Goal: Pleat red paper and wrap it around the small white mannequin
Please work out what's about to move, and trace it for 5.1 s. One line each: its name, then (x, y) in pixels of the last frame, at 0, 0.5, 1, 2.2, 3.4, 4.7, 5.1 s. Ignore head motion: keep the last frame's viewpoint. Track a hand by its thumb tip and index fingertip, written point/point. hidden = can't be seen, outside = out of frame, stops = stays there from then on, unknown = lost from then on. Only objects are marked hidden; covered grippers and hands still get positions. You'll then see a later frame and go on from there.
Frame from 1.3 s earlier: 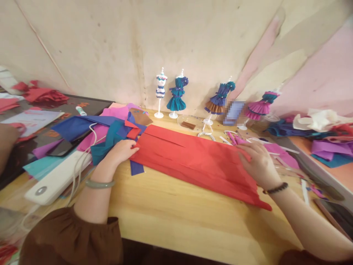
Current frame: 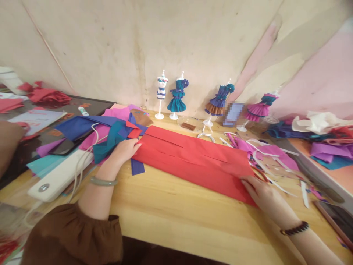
left hand: (140, 144)/(138, 147) (141, 145)/(138, 148) (140, 147)/(137, 148) (164, 152)/(162, 141) (183, 173)/(184, 164) (181, 173)/(184, 163) (181, 173)/(184, 163)
right hand: (243, 181)/(239, 181) (243, 182)/(239, 181) (245, 184)/(240, 177) (178, 194)/(182, 176) (179, 194)/(182, 176) (210, 199)/(216, 178) (233, 213)/(237, 192)

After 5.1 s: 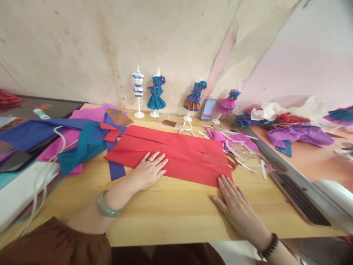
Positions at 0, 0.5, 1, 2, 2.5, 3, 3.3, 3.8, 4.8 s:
large red paper sheet: (170, 154) (174, 156) (177, 159) (171, 153) (169, 154) (169, 152) stops
left hand: (165, 170)/(168, 161) (166, 172)/(168, 161) (152, 165)/(150, 152) (167, 183)/(168, 164) (166, 182)/(168, 163) (167, 182)/(168, 160) (165, 176)/(167, 159) (160, 164)/(165, 158) (158, 166)/(165, 160)
right hand: (214, 199)/(216, 179) (189, 188)/(192, 169) (193, 192)/(194, 171) (185, 187)/(187, 168) (213, 187)/(214, 170) (228, 182)/(218, 178) (229, 163)/(224, 163) (218, 190)/(207, 185) (251, 189)/(246, 186)

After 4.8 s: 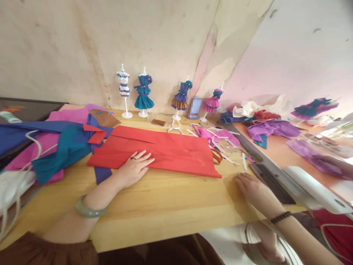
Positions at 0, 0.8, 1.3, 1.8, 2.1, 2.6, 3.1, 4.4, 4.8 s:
large red paper sheet: (158, 150) (163, 155) (164, 154) (158, 152) (157, 152) (160, 151) (162, 152) (164, 158) (159, 159)
left hand: (147, 166)/(154, 160) (146, 171)/(154, 164) (143, 167)/(151, 162) (135, 164)/(143, 157) (137, 157)/(137, 152) (127, 143)/(123, 139) (130, 143)/(118, 136) (138, 141)/(122, 133) (133, 139)/(120, 130)
right hand: (233, 180)/(229, 178) (175, 138)/(172, 136) (177, 137)/(179, 141) (161, 159)/(156, 151) (158, 179)/(149, 166) (156, 179)/(149, 167) (162, 191)/(153, 173) (187, 220)/(179, 198) (179, 229)/(168, 203)

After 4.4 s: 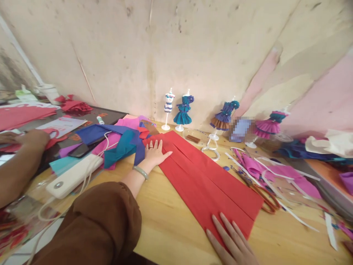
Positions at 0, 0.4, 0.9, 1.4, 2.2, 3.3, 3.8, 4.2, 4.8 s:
large red paper sheet: (194, 177) (194, 175) (196, 175) (194, 176) (187, 176) (185, 179) (187, 176) (185, 176) (186, 173)
left hand: (172, 151)/(160, 141) (168, 148)/(159, 138) (182, 164)/(172, 152) (187, 169)/(172, 152) (173, 158)/(167, 150) (184, 174)/(178, 167) (184, 177)/(178, 167) (185, 176)/(179, 165) (185, 173)/(179, 161)
right hand: outside/(205, 230) outside/(191, 230) outside/(194, 234) (215, 259)/(206, 222) (182, 227)/(176, 203) (207, 238)/(202, 224) (222, 179)/(222, 180) (214, 174)/(215, 175) (216, 167)/(215, 167)

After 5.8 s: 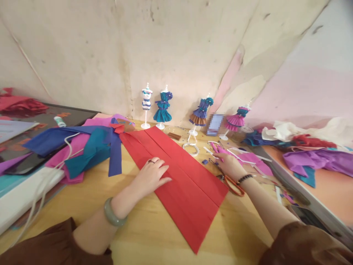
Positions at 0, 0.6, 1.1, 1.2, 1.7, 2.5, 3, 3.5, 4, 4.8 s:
small black thread snips: hidden hidden (241, 178) (248, 185) (244, 228) (224, 258) outside outside outside (207, 264)
left hand: (171, 178)/(168, 168) (180, 192)/(177, 182) (183, 199)/(181, 189) (184, 203)/(184, 192) (189, 222)/(196, 197) (191, 203)/(193, 197) (194, 221)/(194, 196) (193, 225)/(195, 197) (193, 221)/(194, 197) (192, 215)/(195, 195)
right hand: (218, 159)/(212, 156) (228, 180)/(212, 176) (247, 185)/(238, 181) (254, 191)/(246, 187) (244, 235)/(230, 226) outside/(223, 258) outside outside outside outside

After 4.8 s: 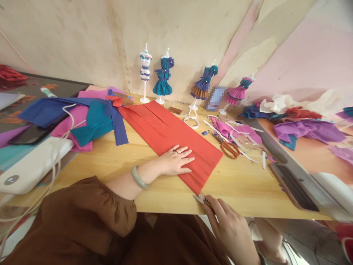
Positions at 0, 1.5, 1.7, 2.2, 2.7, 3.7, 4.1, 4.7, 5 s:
small black thread snips: (204, 201) (203, 201) (203, 200) (203, 199) (201, 198) (197, 195) stops
right hand: (208, 209)/(203, 203) (207, 208)/(203, 204) (206, 207)/(203, 203) (206, 205)/(204, 200) (203, 203)/(201, 198) (199, 198)/(202, 197) (195, 198)/(202, 198) stops

